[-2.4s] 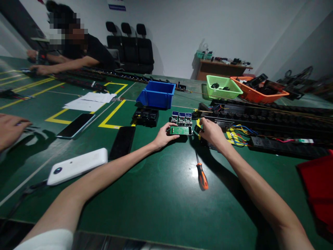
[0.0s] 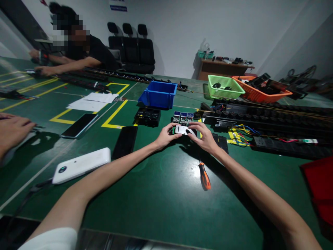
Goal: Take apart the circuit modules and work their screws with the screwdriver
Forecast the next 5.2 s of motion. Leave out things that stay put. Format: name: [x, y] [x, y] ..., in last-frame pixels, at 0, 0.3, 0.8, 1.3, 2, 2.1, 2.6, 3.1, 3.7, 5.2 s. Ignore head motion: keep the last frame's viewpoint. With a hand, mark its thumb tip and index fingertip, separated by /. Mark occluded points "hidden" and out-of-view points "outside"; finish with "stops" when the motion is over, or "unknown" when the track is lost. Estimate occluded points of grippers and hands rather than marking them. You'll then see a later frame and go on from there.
circuit module with green board and black housing: [180, 131] [179, 129] [180, 134] [180, 130] [178, 126] [177, 125] [177, 125] [176, 125] [178, 126] [183, 125]
glossy black cover plate: [184, 130] [185, 128] [188, 135] [185, 129] [182, 124] [179, 122] [179, 122] [178, 121] [181, 123] [186, 124]
bunch of flat black plates: [221, 143] [212, 140] [205, 141] [198, 140] [184, 143] [181, 144] [179, 143] [178, 142] [178, 145] [183, 144]
left hand: [182, 135]/[180, 126] [181, 133]/[179, 125] [183, 140]/[182, 129] [181, 134]/[178, 125] [177, 130]/[175, 122] [175, 128]/[172, 120] [175, 127]/[172, 119] [173, 126]/[170, 118] [176, 128]/[174, 120] [182, 130]/[180, 120]
right hand: [190, 135]/[189, 130] [208, 144]/[215, 134] [197, 143]/[201, 134] [193, 143]/[196, 131] [179, 150]/[181, 138] [176, 149]/[178, 137] [183, 141]/[184, 138] [180, 150]/[176, 137] [177, 152]/[173, 144] [194, 130]/[194, 122]

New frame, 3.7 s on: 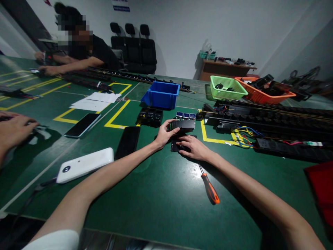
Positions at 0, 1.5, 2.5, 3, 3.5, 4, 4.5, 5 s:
bunch of flat black plates: [181, 146] [189, 141] stops
left hand: [179, 129]/[177, 121] [185, 130]/[183, 121] [185, 133]/[183, 121] [184, 132]/[182, 123] [185, 132]/[182, 123] [182, 126]/[183, 123] [181, 125]/[182, 122] [185, 132]/[183, 122]
right hand: [180, 152]/[176, 145] [197, 131]/[197, 123] stops

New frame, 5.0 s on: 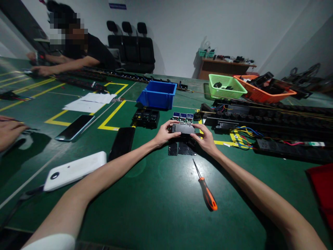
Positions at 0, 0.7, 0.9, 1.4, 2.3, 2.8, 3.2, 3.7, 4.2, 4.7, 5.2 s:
orange and black screwdriver: [205, 189] [205, 189] [205, 189] [205, 189] [205, 189] [203, 175] [184, 147] [181, 150] [196, 133] [197, 133] [194, 136]
left hand: [181, 134]/[179, 124] [181, 135]/[180, 124] [182, 136]/[180, 123] [183, 138]/[181, 126] [181, 135]/[178, 124] [182, 134]/[178, 124] [181, 134]/[179, 124] [182, 134]/[178, 124] [182, 135]/[179, 124] [182, 136]/[178, 121] [178, 128]/[177, 121]
right hand: [192, 134]/[192, 126] [192, 135]/[191, 126] [191, 136]/[192, 126] [190, 138]/[190, 128] [198, 172]/[201, 169] [192, 165]/[186, 159] [187, 141]/[186, 136] [181, 144]/[178, 146] [189, 135]/[191, 125] [189, 135]/[191, 127] [185, 139]/[188, 128]

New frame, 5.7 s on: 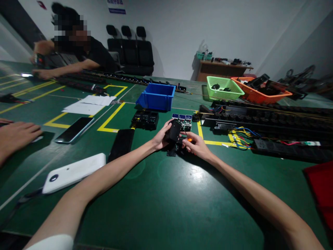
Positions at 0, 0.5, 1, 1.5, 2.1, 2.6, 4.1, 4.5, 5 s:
circuit module with green board and black housing: [173, 133] [172, 132] [169, 132] [167, 134] [165, 132] stops
glossy black cover plate: [174, 131] [174, 130] [170, 130] [169, 132] [167, 130] [167, 131] [166, 130] stops
orange and black screwdriver: [189, 140] [196, 130] [193, 135] [190, 142] [194, 138] [194, 138] [194, 136] [194, 137] [192, 139]
left hand: [172, 124]/[175, 120] [171, 126]/[178, 128] [169, 126]/[178, 126] [168, 129]/[174, 130] [167, 128]/[172, 129] [168, 130]/[172, 128] [174, 134]/[168, 121] [175, 134]/[168, 121] [172, 132]/[165, 119]
right hand: [183, 141]/[180, 133] [194, 131]/[190, 127] [191, 138]/[189, 132] [191, 146]/[188, 139] [193, 140]/[191, 137] [193, 140]/[191, 137] [194, 140]/[193, 136] [194, 139]/[193, 136] [193, 142]/[192, 140]

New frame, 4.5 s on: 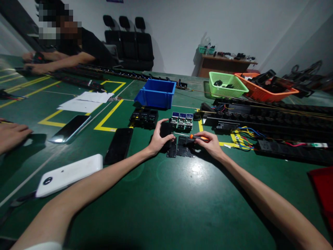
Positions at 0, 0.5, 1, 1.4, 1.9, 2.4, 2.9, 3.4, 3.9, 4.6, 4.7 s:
circuit module with green board and black housing: [166, 131] [164, 130] [163, 129] [163, 128] [167, 131] [165, 131] [171, 134] [174, 134] [169, 131] stops
glossy black cover plate: [166, 130] [164, 129] [163, 127] [163, 127] [166, 129] [165, 129] [170, 134] [173, 133] [169, 128] [166, 130] [167, 130]
orange and black screwdriver: [195, 138] [193, 140] [195, 135] [194, 132] [191, 133] [182, 138] [183, 123] [183, 127] [184, 124] [197, 136] [197, 136]
left hand: [175, 135]/[168, 120] [172, 132]/[165, 119] [172, 131]/[164, 118] [172, 131]/[164, 119] [175, 135]/[166, 120] [174, 136]/[163, 121] [167, 137]/[166, 117] [177, 133]/[180, 123] [173, 131]/[172, 121] [173, 134]/[170, 124] [173, 134]/[169, 124]
right hand: [196, 141]/[195, 137] [194, 143]/[193, 141] [197, 137]/[197, 134] [198, 137]/[195, 137] [190, 143]/[185, 139] [171, 146]/[172, 136] [180, 139]/[178, 128] [183, 137]/[180, 129] [190, 133]/[181, 127] [199, 138]/[198, 135] [199, 137]/[198, 135]

